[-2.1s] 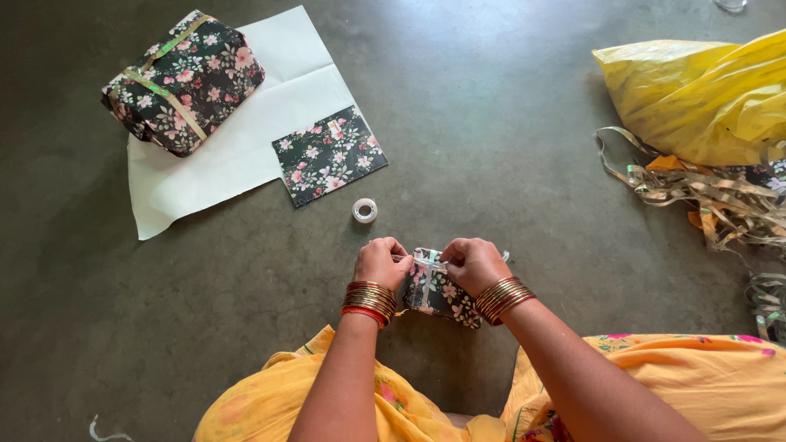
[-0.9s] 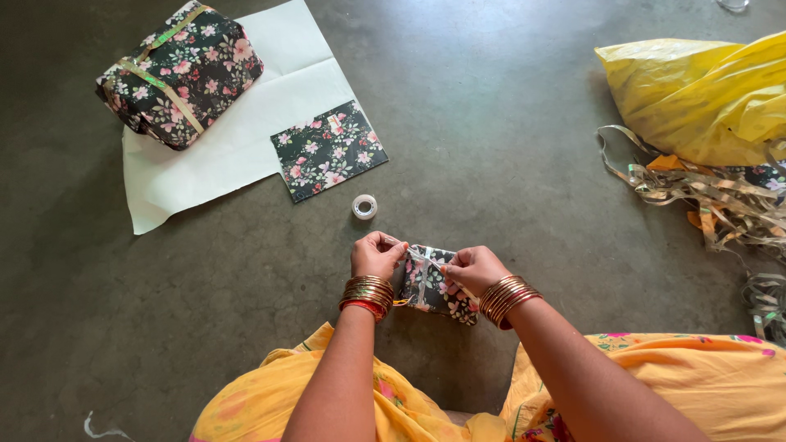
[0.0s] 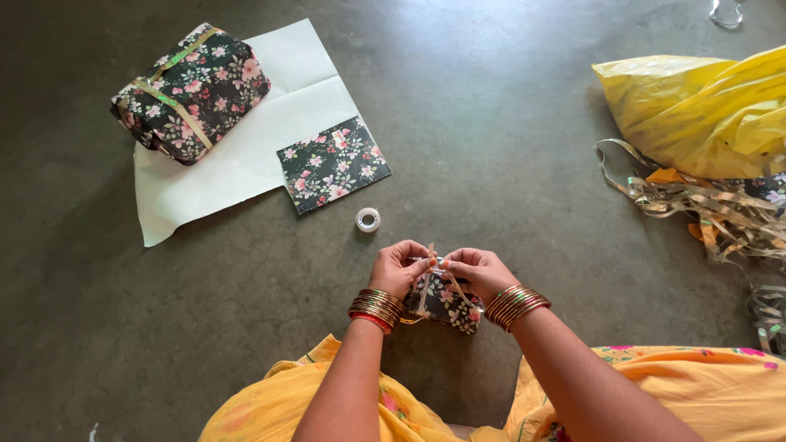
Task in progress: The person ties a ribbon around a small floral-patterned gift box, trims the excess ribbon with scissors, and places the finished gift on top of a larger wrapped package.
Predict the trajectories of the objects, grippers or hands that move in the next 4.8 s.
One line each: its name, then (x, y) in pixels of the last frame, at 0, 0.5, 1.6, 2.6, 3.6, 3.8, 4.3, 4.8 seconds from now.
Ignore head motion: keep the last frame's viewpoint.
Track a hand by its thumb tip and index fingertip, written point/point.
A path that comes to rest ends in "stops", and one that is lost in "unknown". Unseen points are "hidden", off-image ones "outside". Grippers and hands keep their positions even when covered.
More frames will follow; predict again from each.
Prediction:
left hand: (433, 258)/(430, 257) (437, 262)/(432, 261) (430, 258)/(430, 256) (408, 246)/(405, 248) (422, 242)/(420, 244) (430, 250)/(430, 250) (437, 259)/(436, 258) (434, 258)/(433, 257)
right hand: (446, 260)/(444, 264) (447, 248)/(443, 255) (438, 258)/(428, 234) (447, 268)/(451, 266) (443, 278)/(445, 276) (444, 260)/(446, 266) (447, 240)/(444, 249) (457, 245)/(437, 225)

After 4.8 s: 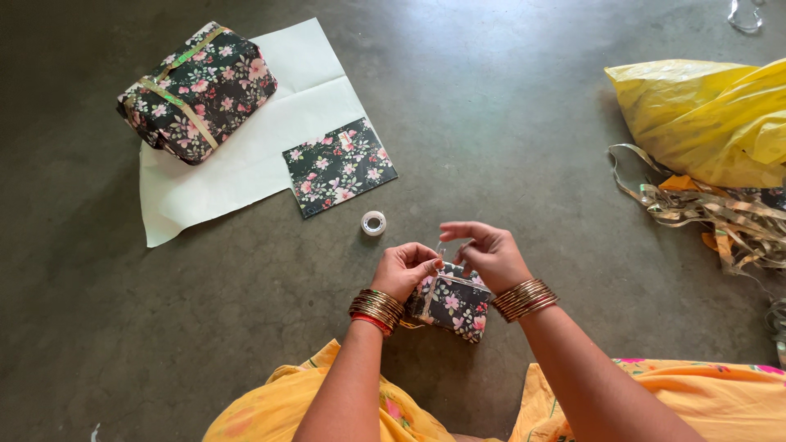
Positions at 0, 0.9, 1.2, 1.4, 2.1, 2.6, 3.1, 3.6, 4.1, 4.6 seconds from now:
small floral gift box: (451, 302) (447, 300) (444, 297) (445, 297) (445, 297) (439, 291) (439, 289) (443, 283) stops
thin silver ribbon: (441, 268) (432, 246) (430, 249) (432, 250) (431, 256) (430, 259) (430, 255) (431, 257) stops
left hand: (439, 261)/(438, 260) (429, 262)/(434, 249) (425, 259)/(431, 243) (428, 259)/(429, 249) (430, 260)/(424, 259) (428, 252)/(430, 258) (426, 251)/(428, 258) (423, 250)/(424, 252) (416, 249)/(416, 245) (415, 247)/(414, 243)
right hand: (462, 249)/(443, 228) (444, 249)/(441, 250) (442, 249)/(439, 250) (446, 248)/(443, 250) (437, 257)/(435, 259) (427, 266)/(435, 257) (434, 258)/(436, 256) (442, 260)/(448, 265) (450, 274)/(457, 273) (451, 275)/(458, 277)

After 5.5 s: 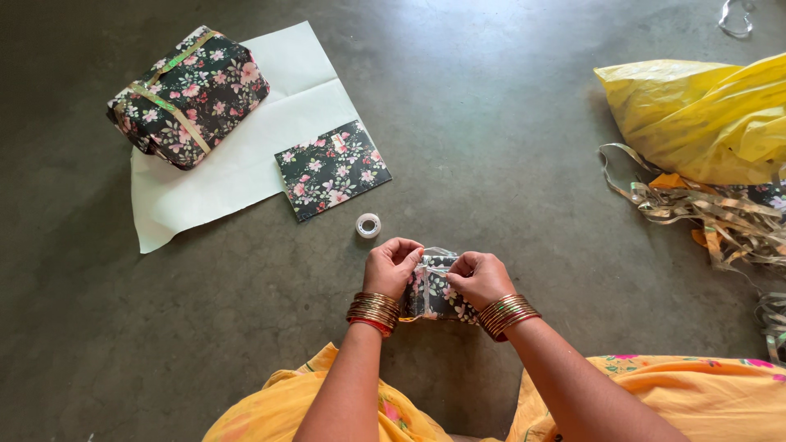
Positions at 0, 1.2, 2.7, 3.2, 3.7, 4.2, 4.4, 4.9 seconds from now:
left hand: (421, 249)/(421, 250) (430, 270)/(426, 263) (422, 260)/(419, 260) (422, 265)/(418, 262) (425, 270)/(422, 264) (428, 268)/(426, 266) (428, 270)/(426, 265) (423, 273)/(424, 266)
right hand: (449, 276)/(454, 276) (437, 262)/(436, 263) (429, 271)/(431, 268) (427, 274)/(432, 272) (442, 263)/(428, 256) (436, 267)/(429, 264) (436, 268)/(429, 265) (432, 272)/(428, 267)

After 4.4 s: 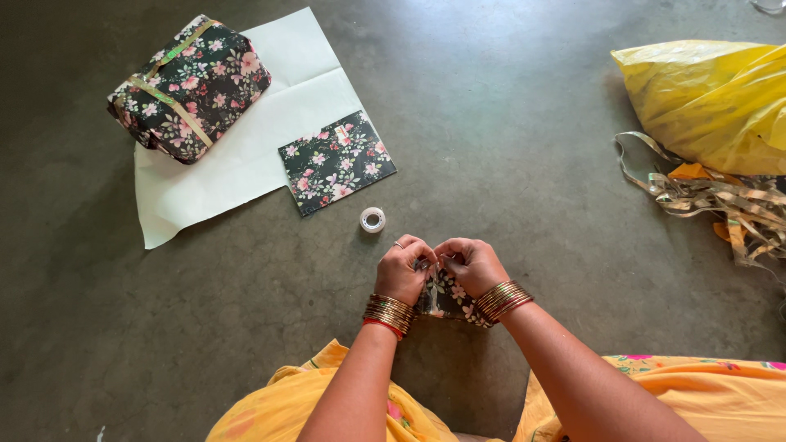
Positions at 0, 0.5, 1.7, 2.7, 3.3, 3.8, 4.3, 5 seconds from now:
left hand: (433, 261)/(431, 256) (428, 264)/(429, 257) (430, 262)/(429, 257) (416, 268)/(415, 264) (412, 255)/(412, 255) (433, 270)/(427, 265) (429, 261)/(423, 261) (419, 254)/(411, 254)
right hand: (442, 259)/(434, 256) (437, 263)/(433, 258) (441, 259)/(440, 256) (451, 257)/(452, 255) (461, 237)/(460, 246) (443, 247)/(447, 251) (451, 254)/(449, 254) (482, 246)/(478, 237)

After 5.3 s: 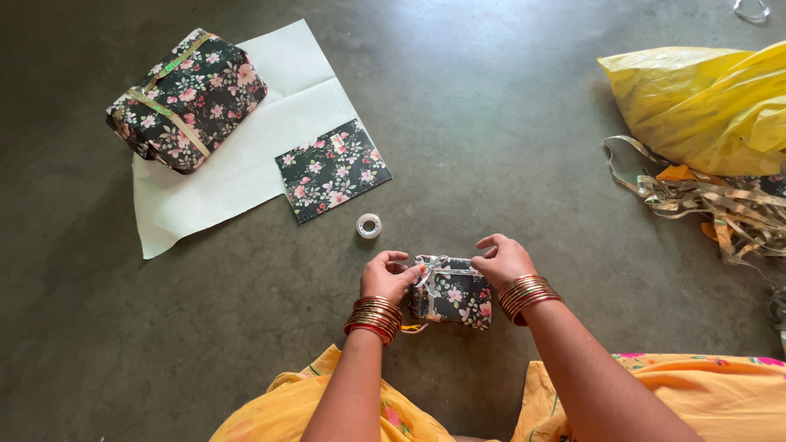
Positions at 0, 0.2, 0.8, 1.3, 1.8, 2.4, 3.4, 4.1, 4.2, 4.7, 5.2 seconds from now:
small floral gift box: (451, 291) (450, 290) (439, 284) (434, 284) (433, 285) (439, 286) (442, 297) (441, 293) (445, 295) (450, 290) (456, 288)
thin silver ribbon: (434, 269) (434, 265) (421, 266) (420, 267) (419, 267) (416, 269) (451, 264) (453, 267) (458, 270) (456, 263) (461, 263)
left hand: (421, 269)/(407, 260) (420, 266)/(412, 262) (405, 259)/(399, 262) (417, 278)/(407, 281) (409, 280)/(402, 283) (392, 269)/(385, 274) (436, 295)/(430, 280) (442, 287)/(426, 269) (445, 288)/(422, 264) (443, 260)/(436, 248) (457, 251)/(450, 247)
right hand: (475, 263)/(482, 246) (472, 270)/(475, 255) (446, 246)/(444, 241) (428, 254)/(430, 251) (428, 252)/(431, 250) (464, 237)/(463, 228) (493, 262)/(474, 258) (485, 255)/(484, 239) (484, 260)/(480, 249) (468, 278)/(471, 258) (461, 282)/(465, 258)

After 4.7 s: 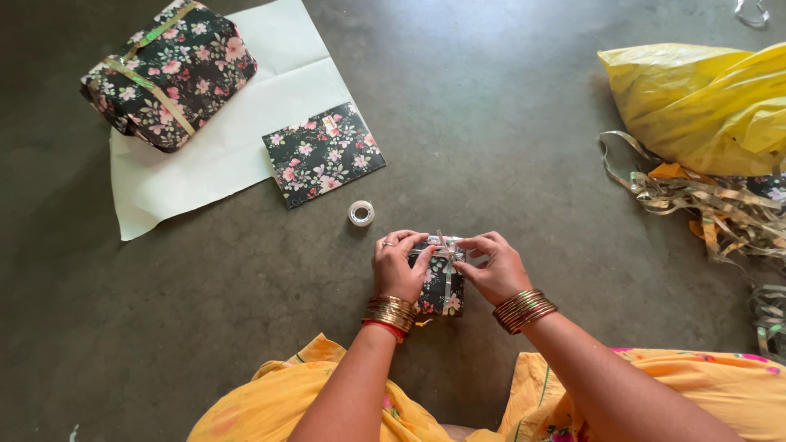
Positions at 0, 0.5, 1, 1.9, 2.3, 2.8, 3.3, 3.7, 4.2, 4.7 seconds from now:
left hand: (432, 248)/(426, 235) (446, 238)/(439, 235) (442, 237)/(434, 235) (438, 236)/(430, 236) (438, 253)/(432, 240) (430, 252)/(421, 246) (415, 248)/(409, 245) (426, 252)/(425, 246) (414, 253)/(436, 246) (435, 242)/(431, 237)
right hand: (457, 266)/(460, 246) (449, 269)/(454, 246) (449, 261)/(455, 241) (453, 255)/(455, 245) (453, 260)/(453, 241) (452, 258)/(452, 243) (451, 260)/(451, 243) (478, 233)/(468, 219) (457, 250)/(451, 245) (453, 255)/(448, 247)

